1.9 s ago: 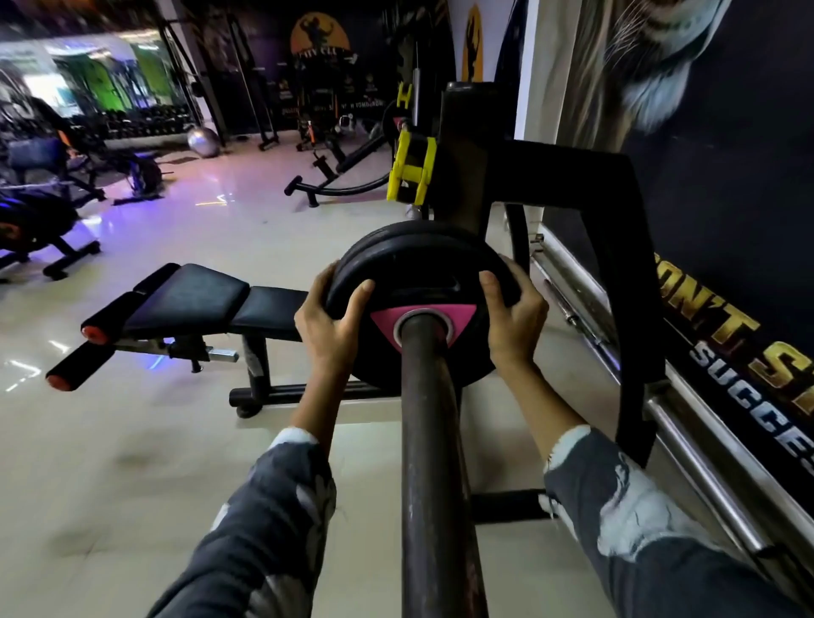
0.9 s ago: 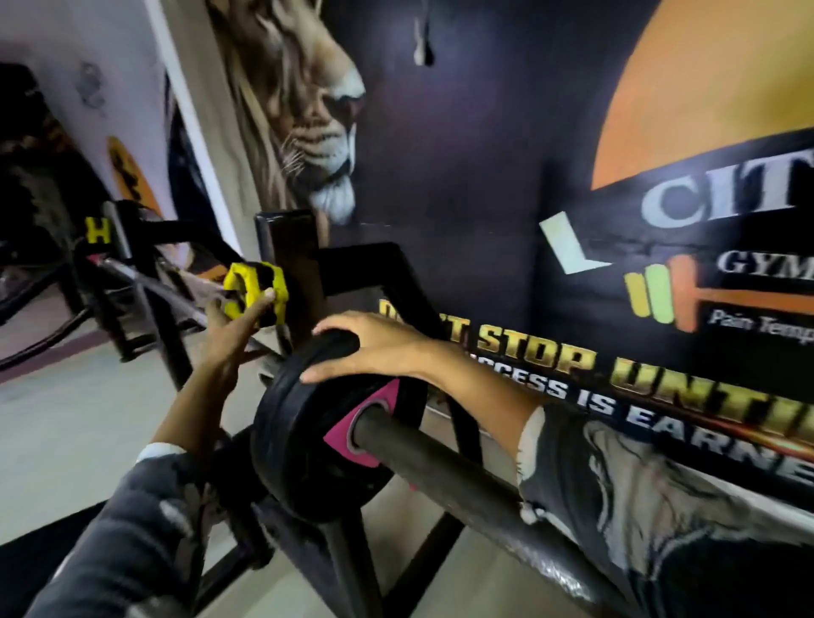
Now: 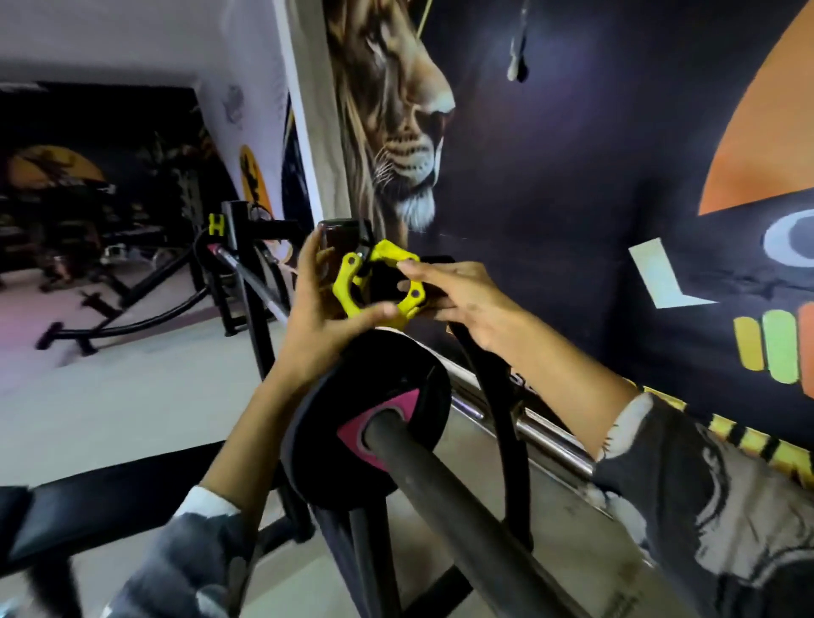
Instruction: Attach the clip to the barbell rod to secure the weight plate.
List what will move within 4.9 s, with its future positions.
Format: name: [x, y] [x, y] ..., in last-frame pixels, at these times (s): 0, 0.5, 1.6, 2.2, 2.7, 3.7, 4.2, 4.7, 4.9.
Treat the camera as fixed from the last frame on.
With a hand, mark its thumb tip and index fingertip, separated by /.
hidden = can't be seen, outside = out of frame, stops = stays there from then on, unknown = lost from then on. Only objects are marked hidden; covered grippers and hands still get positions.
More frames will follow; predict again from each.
yellow barbell clip: [379, 284] [633, 499] [519, 575] [403, 436] [392, 433] [400, 435] [393, 443] stops
left hand: [391, 310]/[335, 236] [592, 496]/[581, 494] outside/[453, 564] [412, 392]/[377, 454] [375, 385]/[372, 424] [377, 441]/[350, 447] outside outside unknown
right hand: [401, 268]/[401, 280] [627, 456]/[641, 486] [555, 572]/[536, 534] [426, 437]/[411, 419] [424, 438]/[414, 421] [422, 418]/[425, 346] outside/[611, 528] outside outside

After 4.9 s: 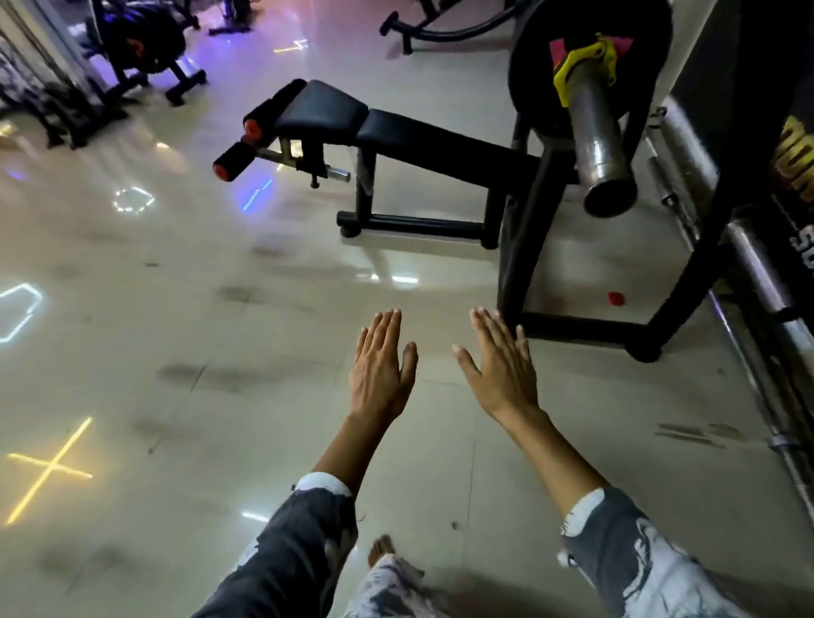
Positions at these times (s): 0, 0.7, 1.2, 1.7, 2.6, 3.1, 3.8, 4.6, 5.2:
left hand: [411, 340]/[394, 308] [165, 296]/[155, 293] [121, 188]/[113, 189] [106, 121]/[103, 124] [211, 42]/[216, 42] [287, 18]/[293, 19] outside outside outside
right hand: [458, 341]/[477, 303] [182, 285]/[190, 274] [141, 189]/[148, 185] [122, 124]/[130, 124] [220, 46]/[229, 47] [294, 23]/[302, 25] outside outside outside

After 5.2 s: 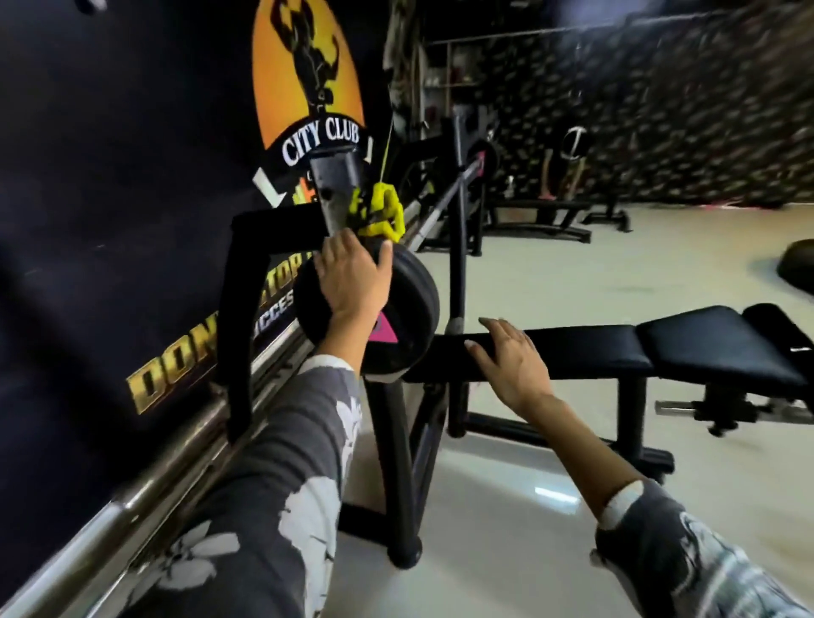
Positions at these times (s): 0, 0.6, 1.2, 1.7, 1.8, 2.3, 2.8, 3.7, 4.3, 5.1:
yellow barbell clip: [379, 213] [375, 220] [426, 189] [521, 334] [531, 377] outside outside [269, 477] [364, 323] [355, 324]
left hand: [385, 239]/[345, 230] [378, 240]/[348, 241] [378, 237]/[348, 236] [501, 351]/[505, 343] [507, 396]/[508, 381] outside outside [209, 500]/[215, 442] [337, 325]/[333, 307] [339, 324]/[327, 241]
right hand: [469, 341]/[480, 319] [405, 206]/[380, 220] [454, 174]/[434, 181] [557, 328]/[521, 323] [569, 377]/[526, 370] outside outside [248, 523]/[292, 468] [366, 344]/[379, 331] [329, 273]/[381, 311]

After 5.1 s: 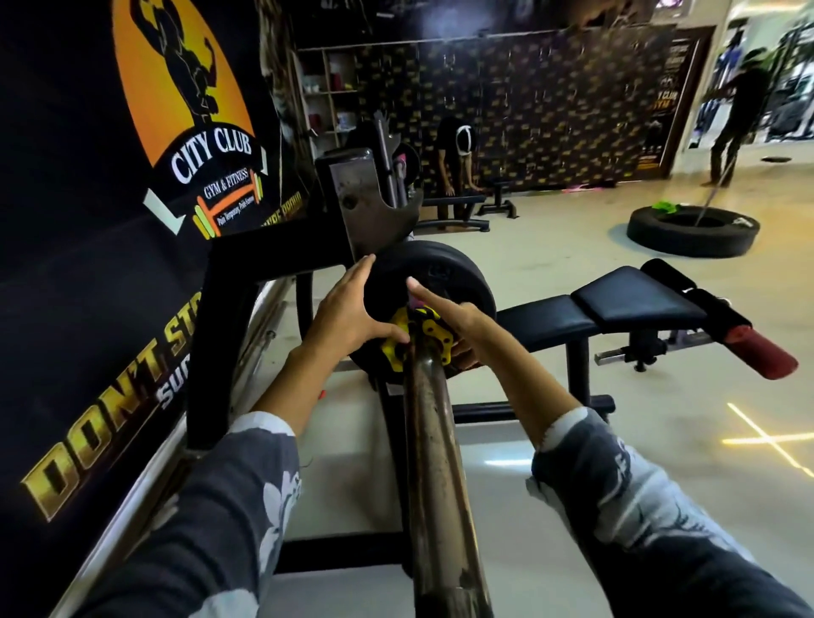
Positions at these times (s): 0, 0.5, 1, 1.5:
left hand: [408, 337]/[369, 252] [419, 330]/[370, 254] [418, 328]/[367, 256] [419, 329]/[371, 270]
right hand: [407, 283]/[437, 316] [443, 301]/[428, 339] [453, 324]/[456, 351] [450, 343]/[468, 303]

